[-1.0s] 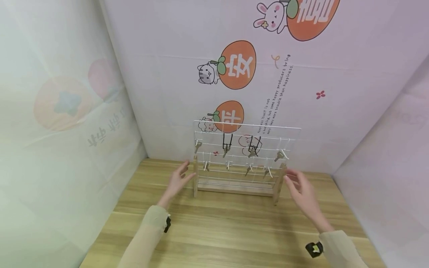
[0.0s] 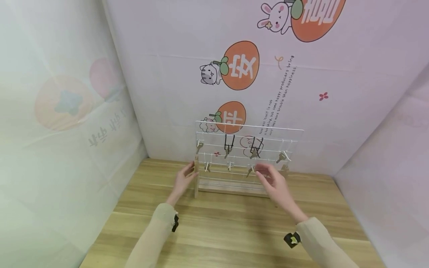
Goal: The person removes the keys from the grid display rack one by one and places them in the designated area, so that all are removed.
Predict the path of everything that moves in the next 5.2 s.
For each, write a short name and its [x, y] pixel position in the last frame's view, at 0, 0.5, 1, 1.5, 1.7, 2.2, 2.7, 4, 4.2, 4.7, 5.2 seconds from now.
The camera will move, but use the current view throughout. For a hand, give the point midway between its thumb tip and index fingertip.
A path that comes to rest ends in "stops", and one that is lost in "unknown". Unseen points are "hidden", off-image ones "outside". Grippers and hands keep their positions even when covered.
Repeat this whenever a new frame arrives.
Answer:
right hand: [261, 170] [245, 167] [233, 163] [226, 160] [225, 160] [219, 160] [213, 156] [206, 149] [205, 148] [203, 146] [201, 147]

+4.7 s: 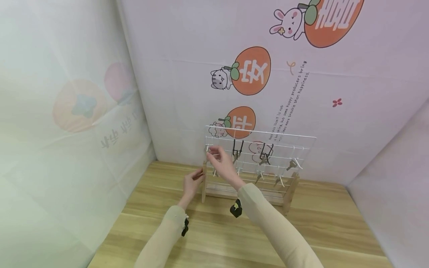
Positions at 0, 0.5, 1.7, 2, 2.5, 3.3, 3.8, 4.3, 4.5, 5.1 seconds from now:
silver key: [206, 153] [206, 155] [205, 159] [205, 159] [207, 163] [218, 176] [220, 182] [222, 188] [222, 190] [222, 201]
right hand: [212, 151] [210, 152] [212, 154] [212, 155] [215, 159] [226, 172] [227, 178] [230, 184] [229, 187] [229, 197]

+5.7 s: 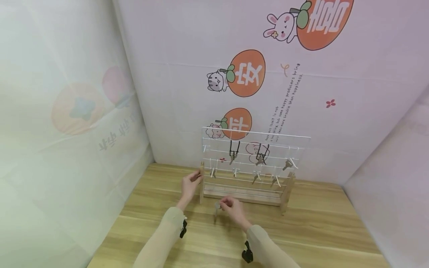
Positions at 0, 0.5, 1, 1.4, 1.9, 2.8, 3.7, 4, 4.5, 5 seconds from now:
silver key: [217, 208] [215, 213] [214, 216] stops
right hand: [224, 204] [222, 209] [221, 211] [221, 212] [221, 213] [223, 214] [226, 209] [227, 205] [228, 194] [237, 174]

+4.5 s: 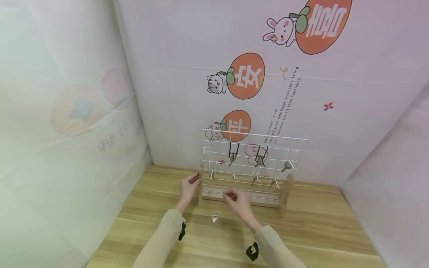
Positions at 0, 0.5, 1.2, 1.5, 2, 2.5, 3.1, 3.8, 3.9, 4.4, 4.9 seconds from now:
right hand: [228, 196] [236, 176] [240, 161] [240, 158] [239, 157] [239, 157] [239, 159] stops

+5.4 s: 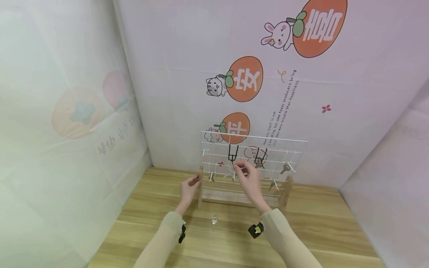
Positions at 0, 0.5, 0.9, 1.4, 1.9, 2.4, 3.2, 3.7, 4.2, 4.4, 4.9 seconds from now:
silver key: [229, 170] [230, 174] [229, 182] [228, 198] [228, 208] [229, 213] [225, 220] [224, 222] stops
right hand: [238, 166] [238, 170] [237, 179] [234, 193] [234, 204] [234, 208] [230, 215] [229, 216] stops

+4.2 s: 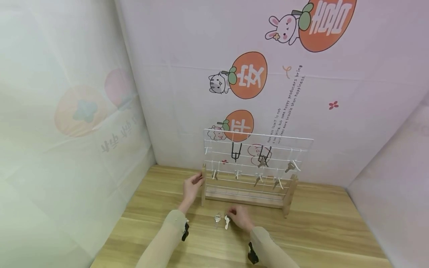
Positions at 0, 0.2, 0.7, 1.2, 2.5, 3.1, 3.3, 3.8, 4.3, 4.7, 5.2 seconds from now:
right hand: [232, 214] [231, 214] [230, 215] [230, 215] [229, 216] [232, 212] [235, 209] [237, 202] [244, 192] [260, 178] [270, 168]

